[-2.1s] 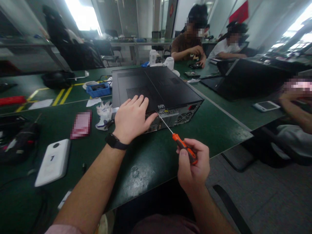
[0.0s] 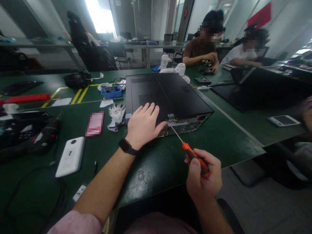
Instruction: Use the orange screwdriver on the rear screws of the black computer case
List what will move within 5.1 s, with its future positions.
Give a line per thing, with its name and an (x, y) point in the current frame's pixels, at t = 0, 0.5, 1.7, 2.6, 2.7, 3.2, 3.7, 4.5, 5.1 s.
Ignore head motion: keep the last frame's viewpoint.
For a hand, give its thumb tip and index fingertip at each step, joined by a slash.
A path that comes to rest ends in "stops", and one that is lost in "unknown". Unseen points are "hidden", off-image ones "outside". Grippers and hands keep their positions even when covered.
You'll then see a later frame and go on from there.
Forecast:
right hand: (191, 157)/(194, 150) (191, 157)/(194, 150) (190, 157)/(193, 150) (195, 152)/(194, 146) (196, 150)/(193, 145) (192, 155)/(191, 150) (188, 159)/(189, 153) stops

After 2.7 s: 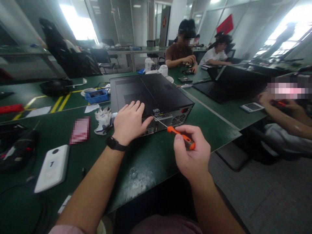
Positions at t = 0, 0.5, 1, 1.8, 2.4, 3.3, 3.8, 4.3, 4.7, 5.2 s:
orange and black screwdriver: (175, 133) (174, 136) (173, 141) stops
right hand: (178, 134)/(176, 131) (177, 140)/(175, 136) (175, 146)/(174, 140) (175, 146)/(175, 140) (175, 147)/(176, 141) (177, 145)/(176, 140) (178, 145)/(176, 141) (176, 145)/(175, 141) (175, 147)/(176, 142) (175, 147)/(177, 142)

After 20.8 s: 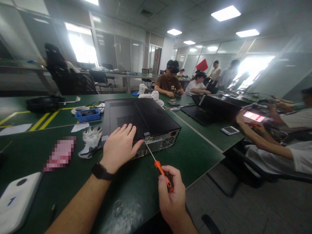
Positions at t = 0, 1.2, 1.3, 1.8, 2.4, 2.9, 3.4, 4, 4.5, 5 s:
right hand: (163, 175)/(161, 169) (163, 174)/(163, 166) (162, 175)/(162, 167) (161, 171)/(166, 165) (162, 172)/(167, 164) (163, 174)/(167, 163) (163, 173)/(165, 163) stops

